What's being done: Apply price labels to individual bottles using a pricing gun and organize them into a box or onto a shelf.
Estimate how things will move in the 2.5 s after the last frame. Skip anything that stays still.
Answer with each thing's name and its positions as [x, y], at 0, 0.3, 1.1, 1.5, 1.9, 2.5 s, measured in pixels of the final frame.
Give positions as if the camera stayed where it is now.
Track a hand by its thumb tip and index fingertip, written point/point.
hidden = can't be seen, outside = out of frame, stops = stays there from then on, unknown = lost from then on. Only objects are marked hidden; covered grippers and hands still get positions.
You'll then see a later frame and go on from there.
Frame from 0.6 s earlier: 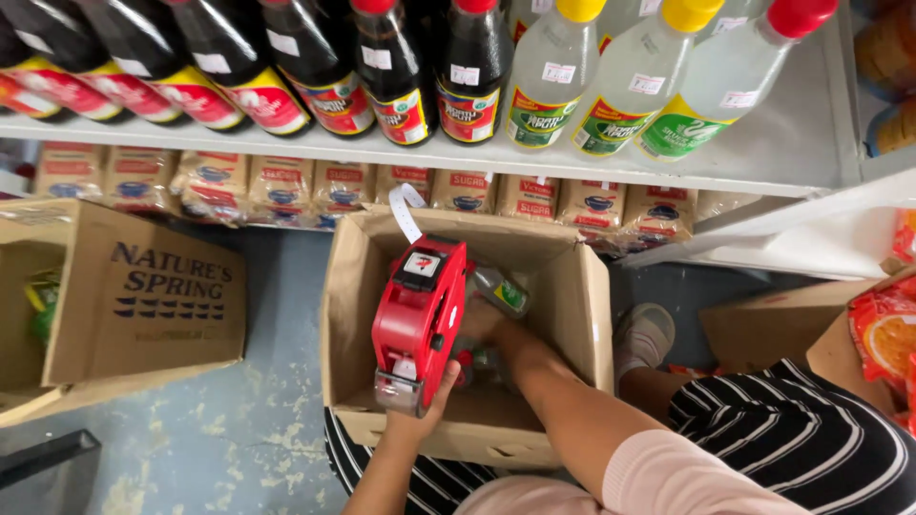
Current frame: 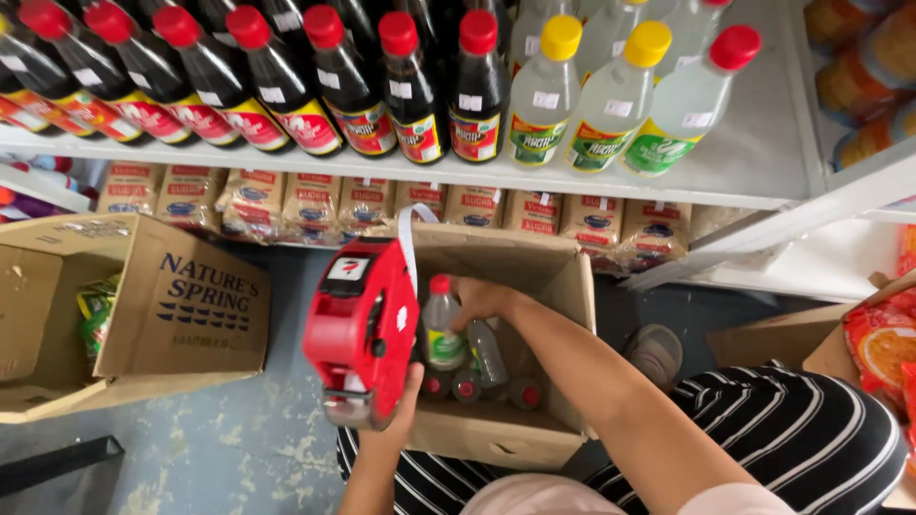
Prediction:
red pricing gun: [361, 332] [351, 347] [456, 337] [463, 330] [446, 341] [433, 331]
clear bottle with red cap and green label: [444, 326] [465, 254] [503, 251] [510, 248] [518, 240] [527, 259]
left hand: [418, 366]/[403, 344] [421, 387]/[407, 355] [494, 396]/[464, 360] [500, 397]/[483, 358] [486, 408]/[468, 364] [469, 399]/[454, 370]
right hand: [457, 335]/[437, 303] [500, 237]/[436, 235] [556, 234]/[510, 207] [554, 250]/[501, 222] [581, 195]/[500, 210] [536, 237]/[521, 201]

